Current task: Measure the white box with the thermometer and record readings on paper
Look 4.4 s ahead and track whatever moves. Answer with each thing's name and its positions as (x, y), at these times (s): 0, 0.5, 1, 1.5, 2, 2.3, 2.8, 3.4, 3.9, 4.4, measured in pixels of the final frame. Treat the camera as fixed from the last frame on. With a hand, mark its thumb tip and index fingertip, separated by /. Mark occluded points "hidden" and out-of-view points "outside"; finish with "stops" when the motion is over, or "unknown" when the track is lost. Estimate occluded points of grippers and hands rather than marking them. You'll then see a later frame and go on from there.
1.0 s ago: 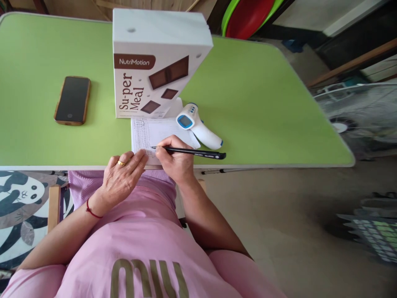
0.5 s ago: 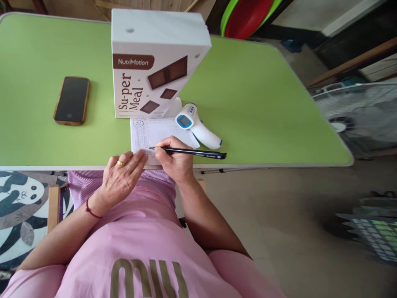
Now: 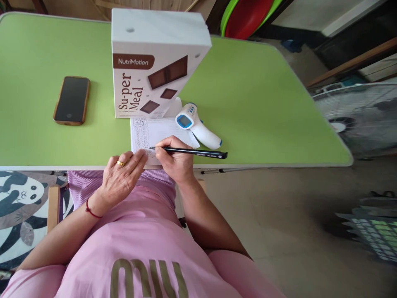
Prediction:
white NutriMotion box: (156, 68) (156, 68) (156, 68) (156, 68) (156, 68) (156, 68) (151, 69) (146, 67) (152, 94) (153, 95)
white and blue infrared thermometer: (195, 125) (195, 125) (195, 125) (195, 125) (195, 125) (195, 125) (195, 125) (221, 108) (168, 152) (165, 152)
black pen: (189, 151) (193, 151) (189, 151) (187, 151) (188, 151) (199, 156) (173, 132) (172, 143) stops
left hand: (142, 167)/(147, 157) (142, 167)/(146, 157) (142, 167)/(149, 157) (141, 166)/(147, 157) (141, 166)/(147, 157) (142, 168)/(148, 158) (137, 81)/(127, 63) (135, 98)/(126, 77) (139, 113)/(141, 106) (139, 120)/(137, 110)
right hand: (158, 148)/(157, 153) (162, 146)/(161, 150) (158, 147)/(157, 152) (158, 147)/(157, 152) (158, 147)/(157, 152) (172, 141)/(167, 139) (175, 118)/(162, 117) (202, 120)/(209, 114) (148, 166)/(145, 154) (147, 164)/(145, 159)

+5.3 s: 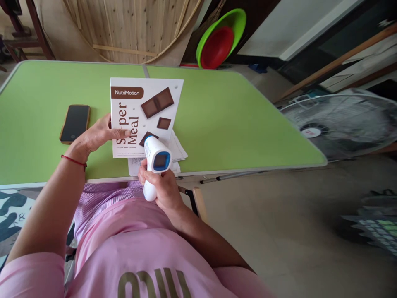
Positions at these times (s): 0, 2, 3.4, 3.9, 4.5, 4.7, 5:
white NutriMotion box: (144, 117) (145, 116) (140, 96) stops
white and blue infrared thermometer: hidden (155, 166) (188, 134) stops
black pen: (165, 154) (165, 154) (176, 146) (190, 159) (180, 157) stops
white paper record sheets: (176, 152) (176, 152) (176, 152) (176, 152) (157, 147) stops
left hand: (134, 136)/(136, 126) (133, 137)/(134, 123) (123, 135)/(106, 110) (155, 182)/(147, 166) (145, 178)/(149, 167) stops

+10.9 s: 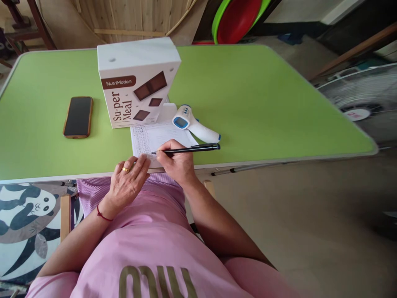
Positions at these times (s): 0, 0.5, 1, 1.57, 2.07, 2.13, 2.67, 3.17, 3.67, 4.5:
white NutriMotion box: (136, 84) (136, 84) (136, 84) (136, 84) (135, 88) (134, 85) (129, 86) (117, 76) (132, 82) (150, 90)
white and blue infrared thermometer: (193, 124) (193, 124) (193, 124) (193, 124) (193, 124) (193, 124) (193, 124) (193, 124) (182, 138) (159, 146)
black pen: (186, 150) (187, 149) (189, 149) (196, 149) (190, 135) (193, 122) (170, 125) (161, 192) stops
left hand: (146, 171)/(149, 161) (146, 172)/(149, 161) (146, 172)/(149, 161) (147, 168)/(139, 145) (132, 112)/(126, 91) (131, 113)/(126, 93) (126, 118)/(115, 96) (118, 103)/(113, 95) (127, 110)/(127, 101) (133, 123)/(124, 105)
right hand: (158, 151)/(158, 156) (158, 151)/(160, 155) (161, 150)/(161, 153) (172, 145)/(171, 148) (185, 120)/(178, 114) (186, 109)/(180, 103) (170, 109)/(159, 114) (173, 127)/(176, 106) (164, 151)/(166, 144) (144, 157)/(144, 153)

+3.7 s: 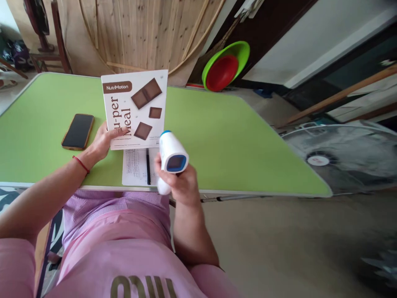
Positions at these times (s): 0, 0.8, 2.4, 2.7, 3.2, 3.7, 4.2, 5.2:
white NutriMotion box: (135, 110) (149, 118) hidden (145, 105) (146, 106) (150, 105) stops
white and blue infrared thermometer: (171, 160) (151, 164) (172, 160) (167, 155) (169, 148) (168, 140) stops
black pen: (148, 166) (148, 166) (148, 166) (148, 166) (148, 166) (148, 166) (148, 192) (165, 144)
white paper record sheets: (141, 166) (141, 166) (141, 166) (141, 166) (141, 166) (141, 166) (147, 171) (148, 175)
left hand: (129, 130)/(130, 123) (132, 142)/(126, 126) unknown
right hand: (156, 169)/(158, 163) (138, 172)/(138, 169) (169, 170)/(171, 159) (166, 162)/(167, 152) (172, 153)/(169, 143) (169, 144)/(166, 135) (154, 169)/(151, 174) (143, 142)/(143, 141)

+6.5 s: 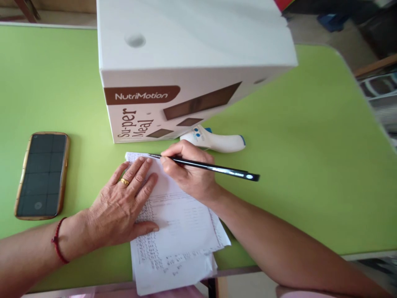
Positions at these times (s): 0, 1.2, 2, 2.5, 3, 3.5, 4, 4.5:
black pen: (205, 166) (207, 166) (210, 166) (209, 166) (213, 164) stops
right hand: (160, 156)/(165, 162) (162, 155)/(168, 163) (165, 154)/(170, 162) stops

